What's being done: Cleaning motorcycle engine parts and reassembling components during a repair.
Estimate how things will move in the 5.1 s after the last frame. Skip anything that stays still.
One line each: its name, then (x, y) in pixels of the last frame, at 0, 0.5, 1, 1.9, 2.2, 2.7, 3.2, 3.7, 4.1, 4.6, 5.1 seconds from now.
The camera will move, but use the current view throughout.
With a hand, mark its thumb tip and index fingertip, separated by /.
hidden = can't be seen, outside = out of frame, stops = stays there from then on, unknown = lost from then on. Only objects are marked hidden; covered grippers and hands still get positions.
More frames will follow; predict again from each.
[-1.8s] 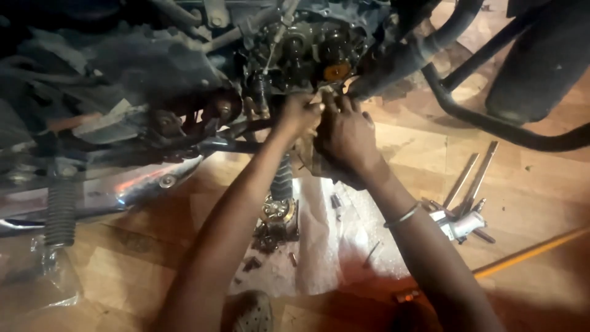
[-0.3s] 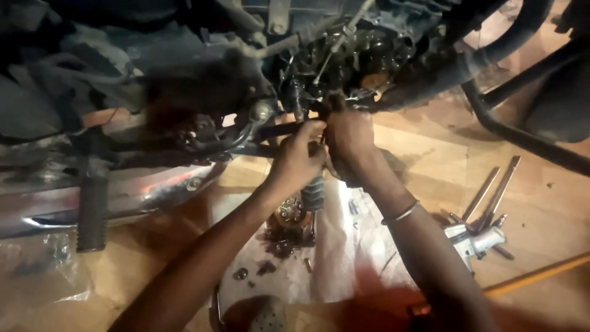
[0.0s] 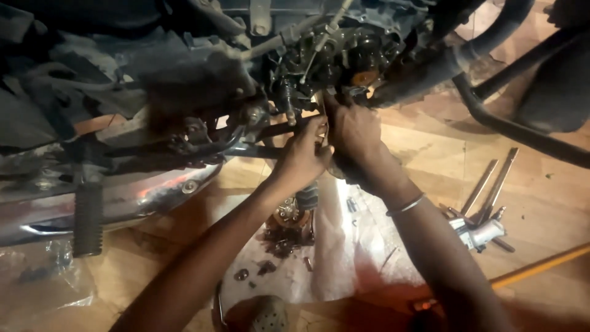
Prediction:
oily brown rag: (350, 166) (354, 170) (457, 161) (422, 219) (408, 220) (397, 227) (381, 221) (367, 222) stops
small flat metal blade: hidden hidden hidden hidden hidden hidden hidden (423, 137) (361, 100) hidden hidden
left hand: (329, 147)/(325, 117) (330, 145)/(322, 112) (479, 149)/(471, 131) (441, 213)/(439, 207) (417, 230)/(424, 197) (427, 210)/(437, 199) (397, 215)/(405, 198) (370, 168)/(366, 166) (356, 164)/(351, 158) (355, 166)/(349, 159) (354, 165)/(346, 160)
right hand: (331, 125)/(327, 93) (338, 127)/(334, 101) (489, 161)/(498, 145) (469, 213)/(494, 195) (437, 221)/(459, 232) (439, 205)/(459, 200) (394, 255)/(402, 262) (421, 146)/(422, 151) (367, 109)/(371, 111) (363, 105)/(364, 95) (381, 94)/(384, 89)

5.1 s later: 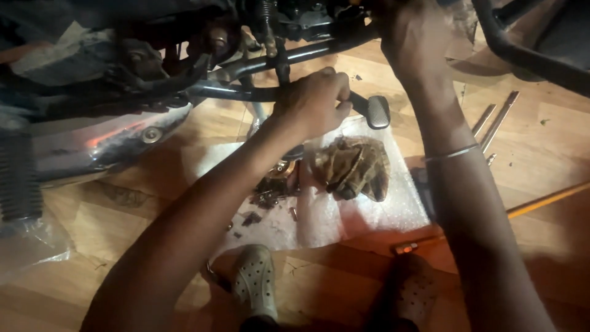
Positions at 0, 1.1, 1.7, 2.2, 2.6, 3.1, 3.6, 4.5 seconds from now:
oily brown rag: (352, 167) (352, 167) (352, 167) (361, 166) (413, 121) (420, 132) (384, 126) (415, 109)
square mesh oil strainer: hidden hidden (341, 37) (372, 71) (370, 106) (386, 132) hidden hidden
left hand: (348, 105)/(339, 100) (341, 19)/(342, 24) (342, 41)/(342, 51) (365, 86)/(360, 88) (369, 115)/(364, 105) (381, 143)/(382, 123) (350, 118)/(376, 115) (396, 117)/(409, 105)
right hand: (382, 16)/(385, 10) (431, 85)/(435, 83) (370, 174)/(375, 171) (336, 183)/(333, 158) (428, 129)/(418, 117) (454, 92)/(462, 80) (372, 129)/(395, 103) (437, 119)/(431, 90)

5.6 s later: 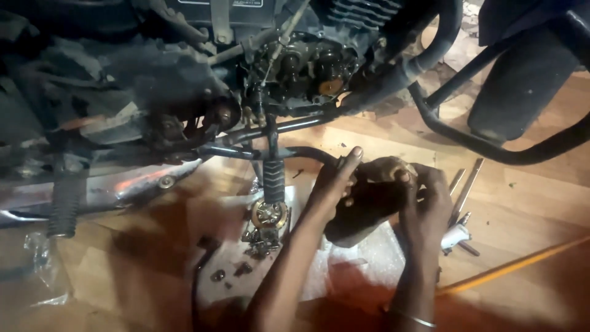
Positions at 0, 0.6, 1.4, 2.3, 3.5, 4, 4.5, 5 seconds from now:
oily brown rag: (371, 198) (369, 216) (335, 185) (331, 172) (330, 178) (333, 175) stops
square mesh oil strainer: hidden (365, 145) hidden hidden hidden (305, 108) hidden hidden
left hand: (359, 151)/(357, 172) (388, 146)/(378, 153) (318, 115)/(306, 113) (323, 114)/(321, 104) (320, 113)/(314, 108) (319, 110)/(315, 103) (322, 115)/(314, 107) (317, 106)/(318, 111)
right hand: (405, 174)/(409, 171) (398, 177)/(402, 169) (323, 127)/(324, 125) (343, 105)/(342, 103) (322, 125)/(330, 121) (330, 109)/(338, 108) (330, 100)/(341, 98) (322, 123)/(321, 95)

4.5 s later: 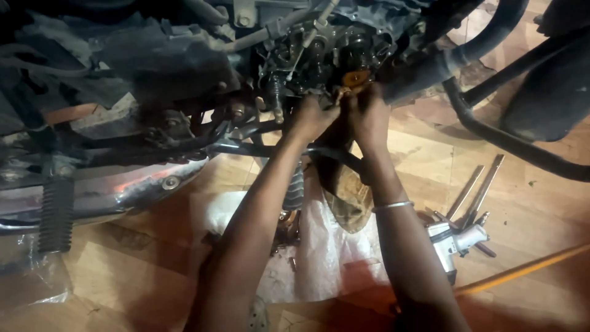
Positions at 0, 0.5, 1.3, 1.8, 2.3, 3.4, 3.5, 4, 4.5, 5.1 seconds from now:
oily brown rag: (347, 175) (348, 176) (345, 178) (347, 178) (341, 171) (339, 172) (343, 177) (368, 166) (380, 172) (353, 173)
square mesh oil strainer: hidden hidden hidden hidden hidden hidden hidden (339, 124) (330, 127) (326, 108)
left hand: (338, 109)/(329, 99) (335, 99)/(334, 104) (334, 108)/(334, 110) (341, 122)/(336, 123) (345, 120)/(334, 107) (344, 125)/(345, 107) (347, 128)/(344, 118) (354, 148)/(351, 134) (347, 142)/(334, 137) (343, 123)/(342, 102)
right hand: (350, 93)/(362, 92) (341, 120)/(342, 88) (337, 119)/(336, 89) (353, 133)/(365, 116) (366, 118)/(371, 112) (354, 125)/(354, 110) (368, 125)/(368, 117) (412, 112)/(401, 113) (409, 143)/(405, 123) (360, 127)/(364, 117)

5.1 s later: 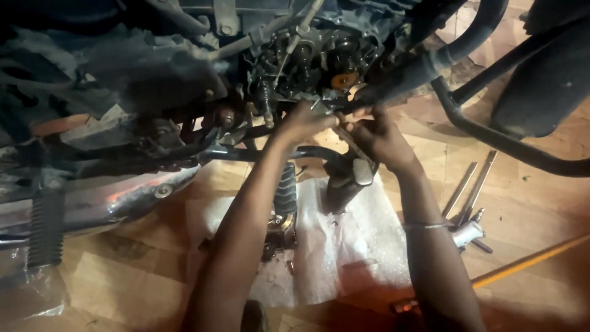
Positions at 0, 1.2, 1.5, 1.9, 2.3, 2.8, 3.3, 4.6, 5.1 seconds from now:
oily brown rag: (346, 171) (333, 151) (326, 137) (336, 145) (351, 161) (341, 145) (327, 150) (327, 134) (329, 59)
square mesh oil strainer: (318, 108) (310, 101) (311, 104) (311, 102) (310, 101) (319, 146) (309, 141) (312, 147) (311, 140)
left hand: (335, 122)/(333, 102) (325, 107)/(325, 102) (325, 103)/(314, 101) (323, 106)/(317, 105) (322, 104)/(319, 100) (324, 145)/(316, 133) (318, 143)/(313, 122) (324, 151)/(317, 137) (320, 148)/(312, 140)
right hand: (351, 125)/(354, 115) (330, 111)/(330, 85) (328, 109)/(331, 85) (334, 108)/(328, 92) (347, 108)/(356, 95) (331, 105)/(328, 83) (310, 110)/(308, 95) (312, 116)/(310, 103) (336, 60)/(331, 24)

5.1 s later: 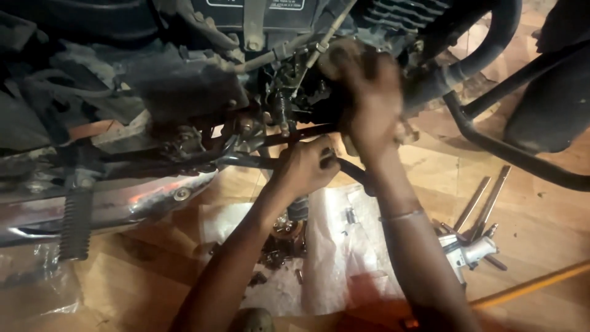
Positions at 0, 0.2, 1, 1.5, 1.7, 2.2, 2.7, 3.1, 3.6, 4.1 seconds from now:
oily brown rag: (348, 83) (339, 113) (455, 158) (354, 162) (425, 159) (365, 163) (418, 224) (372, 262) stops
square mesh oil strainer: (326, 156) (326, 157) (317, 147) (370, 178) (391, 190) (385, 190) (379, 189) (374, 189) (347, 121) (346, 112)
left hand: (335, 164)/(327, 156) (335, 167)/(325, 156) (308, 124)/(331, 144) (359, 159)/(358, 169) (384, 172)/(386, 182) (352, 156)/(377, 154) (350, 146)/(362, 172) (382, 162)/(369, 172) (339, 150)/(329, 146) (344, 126)/(338, 123)
right hand: (355, 82)/(351, 50) (341, 113)/(336, 70) (480, 125)/(502, 103) (366, 160)/(369, 144) (431, 152)/(436, 141) (369, 193)/(375, 165) (466, 195)/(458, 195) (381, 194)/(383, 184) (365, 119)/(363, 113) (365, 114)/(365, 109)

